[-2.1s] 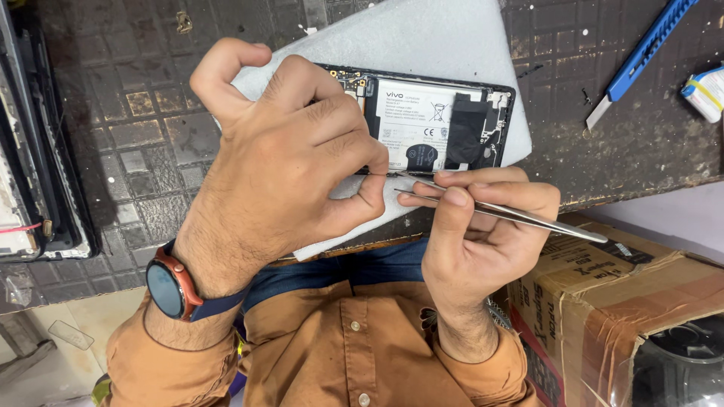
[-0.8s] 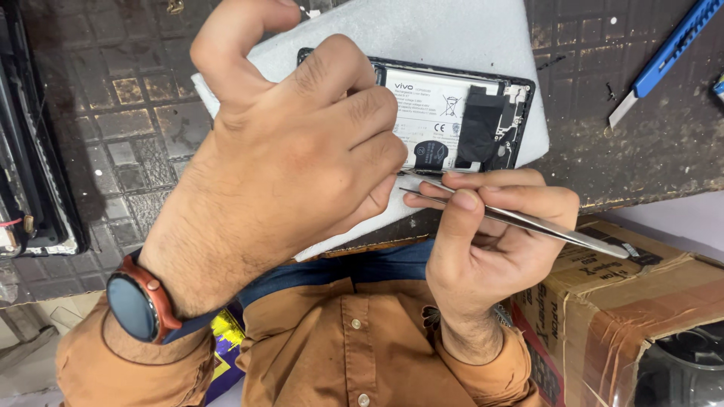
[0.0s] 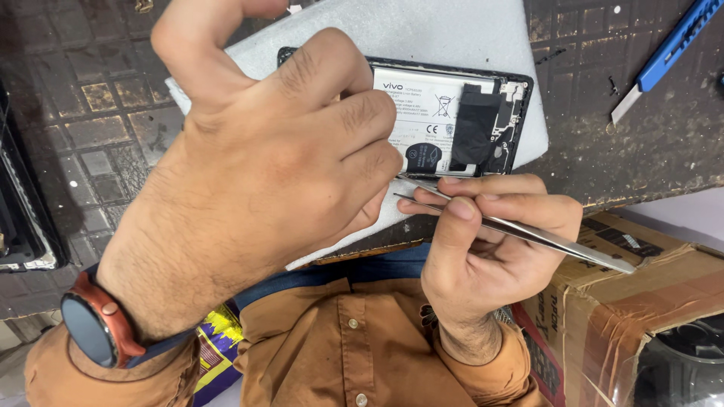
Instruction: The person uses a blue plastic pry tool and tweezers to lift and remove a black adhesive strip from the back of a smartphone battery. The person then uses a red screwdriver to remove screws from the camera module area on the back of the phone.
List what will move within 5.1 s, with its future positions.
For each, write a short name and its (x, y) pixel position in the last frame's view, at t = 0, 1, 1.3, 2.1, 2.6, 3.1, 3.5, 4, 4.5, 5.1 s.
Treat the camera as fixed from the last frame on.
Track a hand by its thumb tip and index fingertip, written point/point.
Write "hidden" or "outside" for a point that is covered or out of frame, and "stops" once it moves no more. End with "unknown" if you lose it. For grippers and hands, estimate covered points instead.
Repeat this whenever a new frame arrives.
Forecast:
metal tweezers: (518, 230) (517, 232) (515, 230) (522, 226) (521, 228) (533, 233) (520, 236) (492, 225) (481, 233) (480, 241)
opened Vivo smartphone: (407, 119) (403, 122) (401, 123) (410, 122) (408, 122) (409, 131) (412, 138) (403, 153) (404, 153) (415, 162)
white foam pad: (409, 45) (409, 45) (409, 45) (409, 45) (409, 45) (409, 45) (409, 45) (409, 45) (409, 45) (428, 73)
left hand: (346, 178)/(336, 176) (352, 170)/(349, 168) (354, 172)/(350, 174) (353, 169)/(343, 176) (353, 165)/(346, 173) (374, 168)/(358, 165) (367, 168)/(358, 151) (359, 179)/(355, 162) (367, 172)/(360, 154) (364, 156)/(359, 138)
right hand: (465, 187)/(500, 195) (462, 196)/(501, 199) (463, 193)/(498, 196) (471, 186)/(507, 193) (470, 193)/(506, 196) (503, 206)/(525, 185) (496, 209)/(503, 191) (464, 201)/(478, 175) (455, 206)/(471, 186) (413, 224)/(466, 196)

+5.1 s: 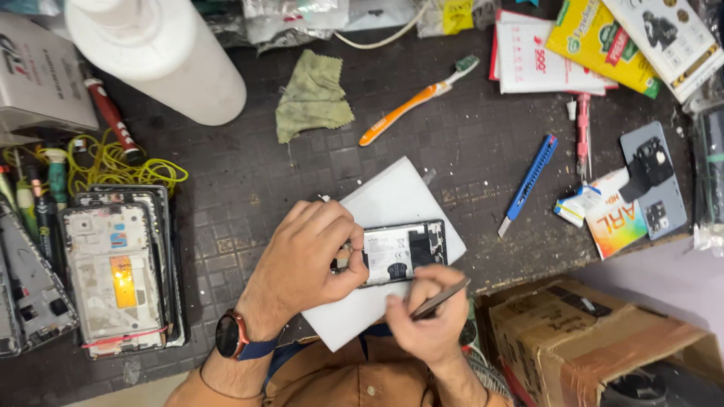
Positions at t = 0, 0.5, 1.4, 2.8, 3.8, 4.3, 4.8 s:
metal tweezers: (436, 301) (398, 308) (335, 320) (462, 271) (471, 273) (520, 293) (438, 284)
left hand: (354, 253)/(350, 245) (355, 249)/(351, 241) (356, 255)/(352, 243) (357, 240)/(349, 234) (349, 263)/(345, 253) (348, 286)/(342, 285) (366, 294)/(359, 292)
right hand: (394, 294)/(422, 273) (348, 339)/(352, 320) (318, 318)/(340, 313) (434, 288)/(464, 258) (462, 258)/(463, 256) (540, 300)/(497, 297) (428, 295)/(433, 284)

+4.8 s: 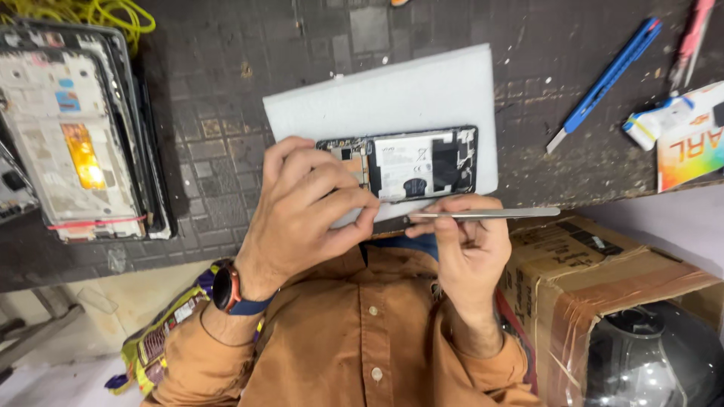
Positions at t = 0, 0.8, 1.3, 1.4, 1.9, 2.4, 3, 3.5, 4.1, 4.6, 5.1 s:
metal tweezers: (486, 214) (463, 222) (480, 210) (536, 188) (623, 97) stops
blue utility knife: (605, 84) (605, 84) (605, 84) (605, 84) (605, 84) (621, 59) (576, 61) (654, 151) (532, 226) (496, 231) (491, 228)
left hand: (372, 210)/(365, 207) (372, 202)/(363, 196) (373, 198)/(364, 194) (371, 194)/(364, 191) (367, 201)/(362, 196) (366, 199)/(361, 194) (364, 198)/(359, 194) (368, 196)/(361, 191) (370, 193)/(361, 194) (374, 202)/(369, 202) (374, 201)/(369, 199)
right hand: (442, 217)/(451, 206) (418, 205)/(434, 198) (434, 206)/(445, 197) (489, 196)/(483, 188) (608, 117)/(622, 113) (568, 108)/(604, 99) (597, 102)/(609, 97) (648, 179)/(629, 161) (471, 213)/(479, 202) (436, 215)/(454, 208) (433, 209)/(449, 205)

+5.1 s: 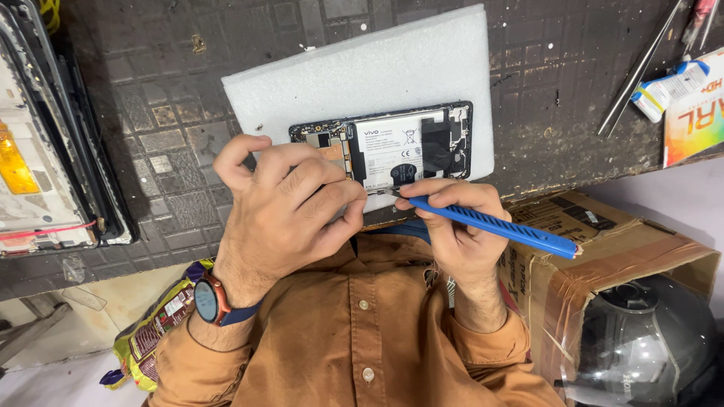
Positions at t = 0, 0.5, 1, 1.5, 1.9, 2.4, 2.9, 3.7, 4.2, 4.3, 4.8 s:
blue utility knife: (486, 223) (488, 218) (484, 216) (485, 219) (481, 218) (467, 234) (458, 250) (459, 249) (460, 248) (462, 248) (473, 242)
right hand: (422, 203)/(440, 198) (423, 204)/(444, 196) (419, 201)/(437, 191) (415, 200)/(436, 194) (411, 202)/(433, 194) (403, 203)/(418, 201) (396, 206)/(419, 213) (396, 207)/(417, 213) (395, 205)/(419, 211) (396, 206)/(420, 211) (408, 209)/(426, 209)

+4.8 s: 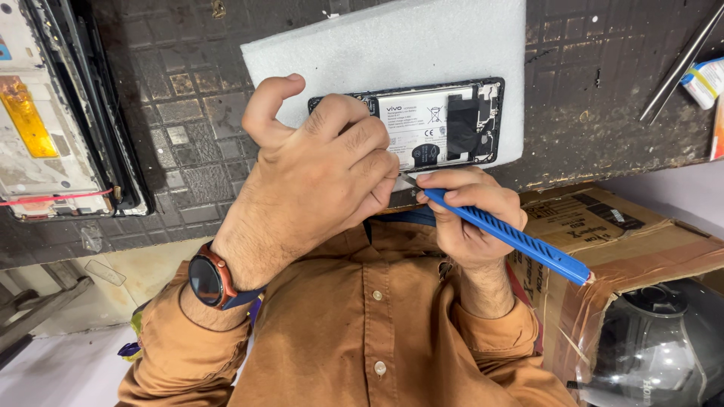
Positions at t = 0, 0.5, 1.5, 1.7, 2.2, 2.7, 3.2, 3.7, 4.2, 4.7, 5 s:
blue utility knife: (500, 230) (501, 228) (608, 101) (551, 9) stops
left hand: (388, 168)/(374, 167) (386, 167)/(373, 173) (370, 190)/(328, 94) (379, 194)/(346, 89) (373, 185)/(346, 92) (374, 187)/(347, 94) (373, 186)/(349, 92) (374, 190)/(348, 93) (370, 190)/(346, 91) (372, 192)/(345, 91) (370, 205)/(344, 92)
right hand: (432, 192)/(451, 193) (432, 187)/(456, 185) (532, 152)/(564, 127) (516, 137)/(585, 103) (401, 179)/(415, 122) (403, 178)/(418, 122) (404, 178)/(418, 121) (404, 179)/(419, 121) (401, 182)/(419, 122) stops

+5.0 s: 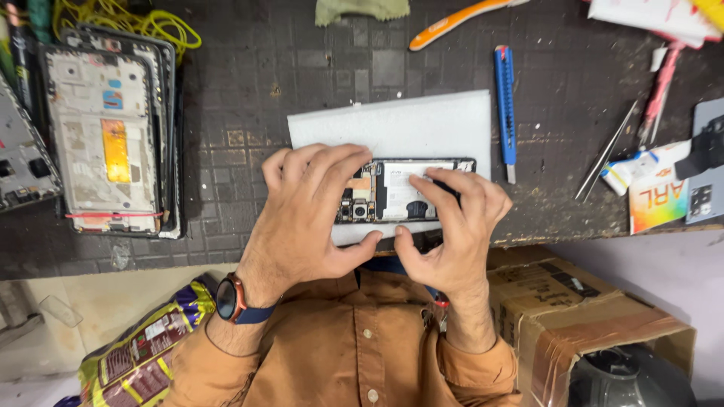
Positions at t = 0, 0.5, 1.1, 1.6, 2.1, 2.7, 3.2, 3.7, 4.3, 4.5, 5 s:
black motherboard cover with flap: (707, 147) (707, 147) outside (709, 131) outside (474, 182) (359, 196) (358, 193) (351, 191) (351, 195) (361, 195)
left hand: (375, 241)/(365, 154) (376, 228)/(364, 155) (382, 228)/(364, 156) (358, 223)/(359, 156) (323, 206)/(337, 149) (348, 198)/(343, 160) (309, 187)/(317, 155) (319, 185)/(321, 152) (327, 184)/(335, 157) (335, 188)/(344, 160) (335, 195)/(337, 132)
right hand: (400, 229)/(414, 183) (403, 236)/(421, 188) (698, 150)/outside (684, 133)/outside outside (491, 164)/(504, 133) (363, 188)/(357, 164) (355, 186)/(353, 162) (363, 197)/(356, 167) (376, 202)/(360, 168) (359, 250)/(379, 159)

